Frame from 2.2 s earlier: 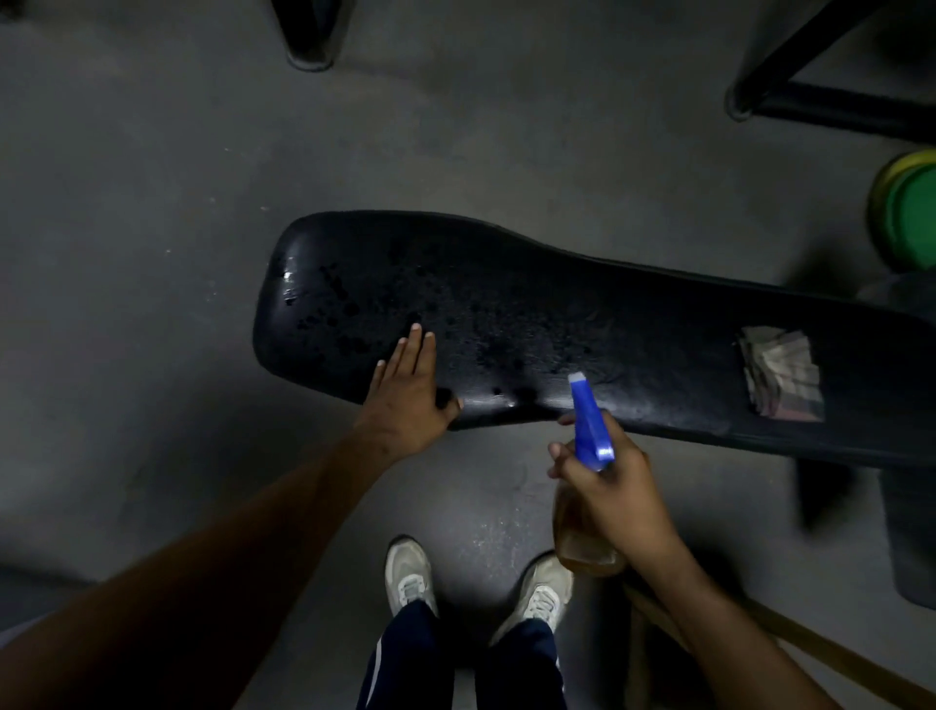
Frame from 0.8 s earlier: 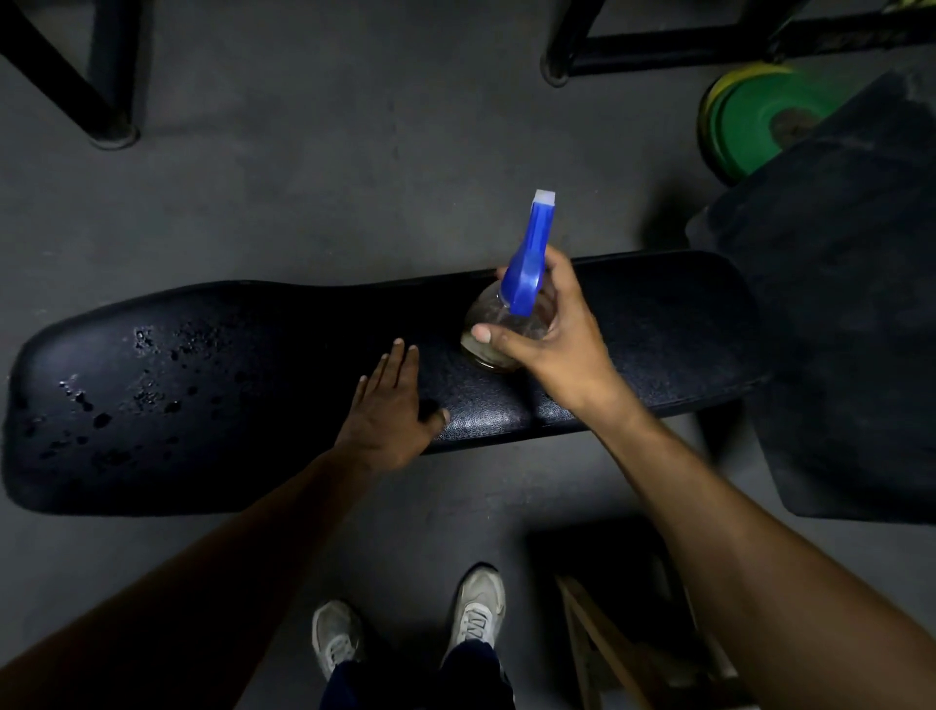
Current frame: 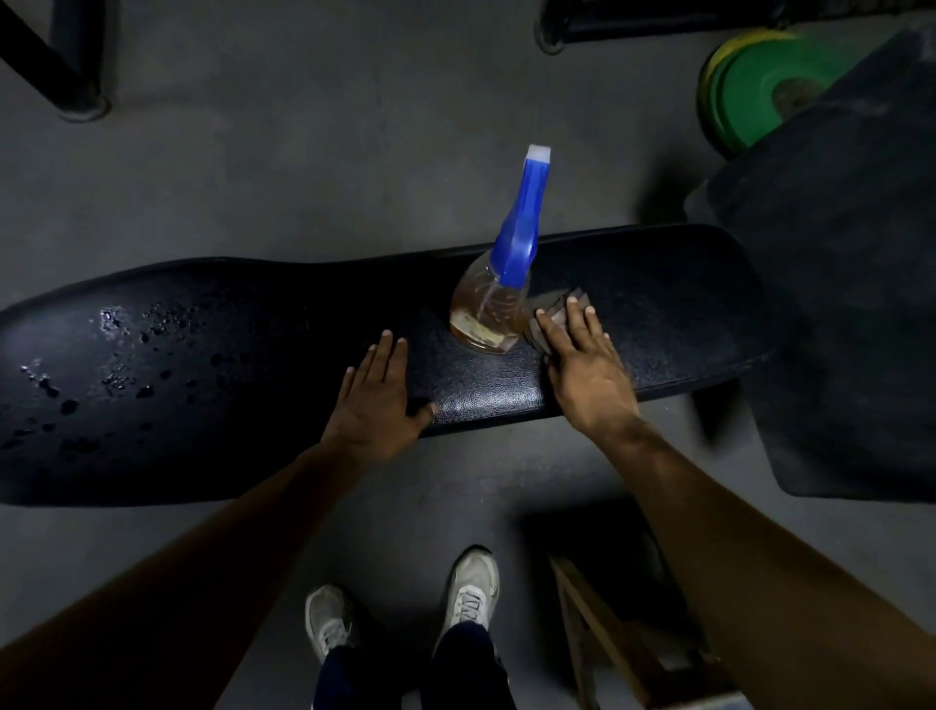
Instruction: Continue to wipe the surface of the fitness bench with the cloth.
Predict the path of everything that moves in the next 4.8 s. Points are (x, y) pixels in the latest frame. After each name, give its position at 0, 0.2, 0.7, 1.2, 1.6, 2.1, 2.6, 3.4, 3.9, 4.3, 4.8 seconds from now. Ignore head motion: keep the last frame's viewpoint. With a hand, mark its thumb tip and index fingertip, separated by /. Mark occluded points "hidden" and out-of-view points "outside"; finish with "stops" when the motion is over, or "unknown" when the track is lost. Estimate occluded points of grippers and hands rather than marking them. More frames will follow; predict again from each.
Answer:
grey checked cloth: (557, 321) (548, 358) (410, 381) (295, 405) (324, 360) (380, 357) (316, 360) (315, 339) (213, 357) (237, 280) (235, 291)
left hand: (433, 401)/(394, 333) (420, 407)/(379, 341) (337, 417)/(292, 352) (213, 436)/(162, 375) (155, 442)/(107, 381) (155, 421)/(110, 362) (175, 407)/(129, 355) (173, 408)/(125, 356) (125, 415)/(88, 350) (23, 410)/outside (1, 429)/outside
right hand: (549, 356)/(544, 308) (564, 404)/(543, 351) (424, 422)/(386, 373) (285, 456)/(260, 405) (257, 404)/(267, 352) (317, 385)/(331, 340) (296, 401)/(275, 352) (286, 374)/(273, 329) (174, 398)/(155, 350) (149, 306)/(166, 267) (151, 325)/(164, 284)

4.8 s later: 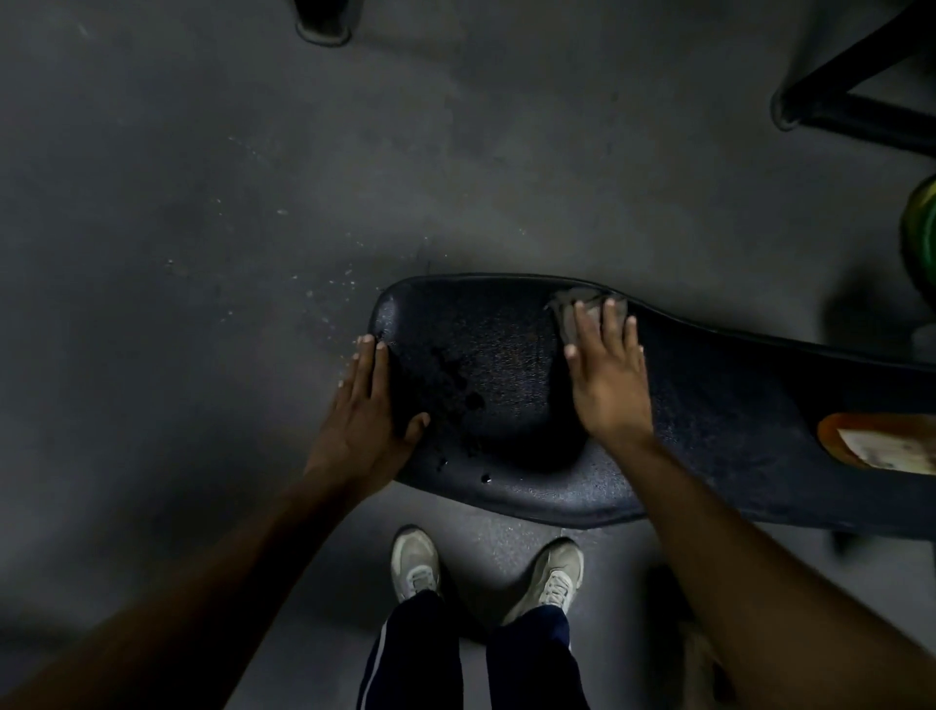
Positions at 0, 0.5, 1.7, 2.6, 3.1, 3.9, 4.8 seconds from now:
grey checked cloth: (586, 315) (422, 347) (366, 396) (537, 435) (483, 426) (727, 488) (871, 516)
left hand: (425, 410)/(376, 340) (413, 427)/(361, 354) (304, 386)/(353, 396) (398, 414)/(388, 399) (443, 436)/(384, 400) (600, 471)/(560, 410) (820, 493)/(770, 420)
right hand: (571, 346)/(580, 305) (435, 395)/(418, 344) (385, 455)/(354, 404) (539, 477)/(538, 422) (484, 484)/(479, 427) (723, 520)/(732, 472) (899, 586)/(877, 512)

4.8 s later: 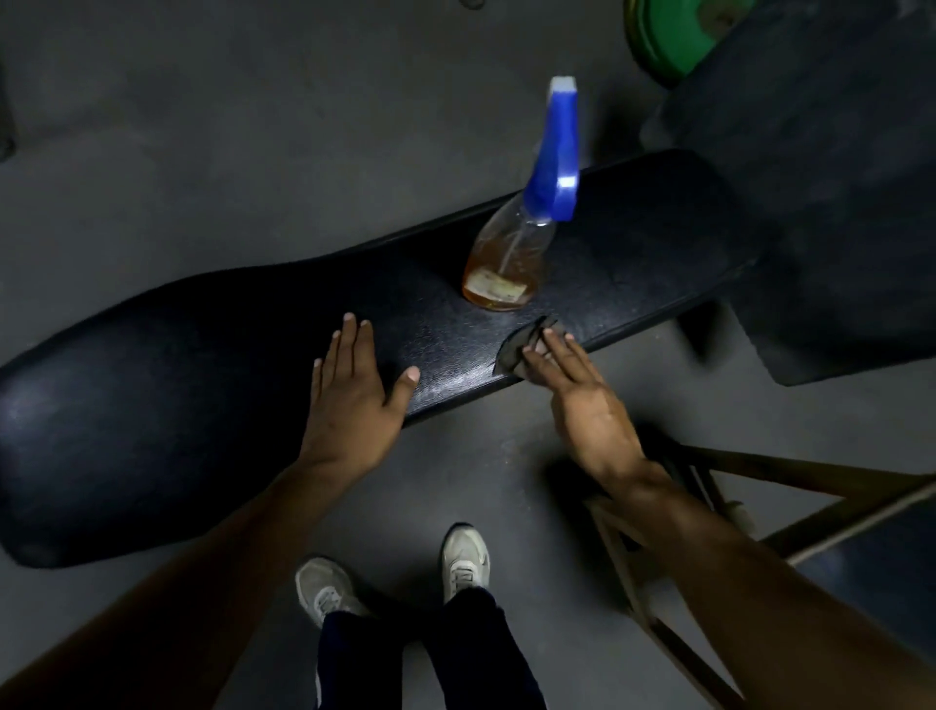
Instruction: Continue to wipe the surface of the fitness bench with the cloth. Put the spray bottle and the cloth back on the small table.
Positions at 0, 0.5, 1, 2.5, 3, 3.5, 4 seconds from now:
clear spray bottle with blue nozzle: (526, 220) (520, 228) (524, 254) outside outside outside outside
grey checked cloth: (526, 348) (584, 300) (572, 356) outside outside outside outside
left hand: (412, 366)/(361, 321) (539, 276)/(489, 197) (530, 304)/(521, 268) outside outside outside outside
right hand: (575, 396)/(528, 342) (618, 348)/(602, 290) (575, 363)/(571, 329) outside outside outside outside

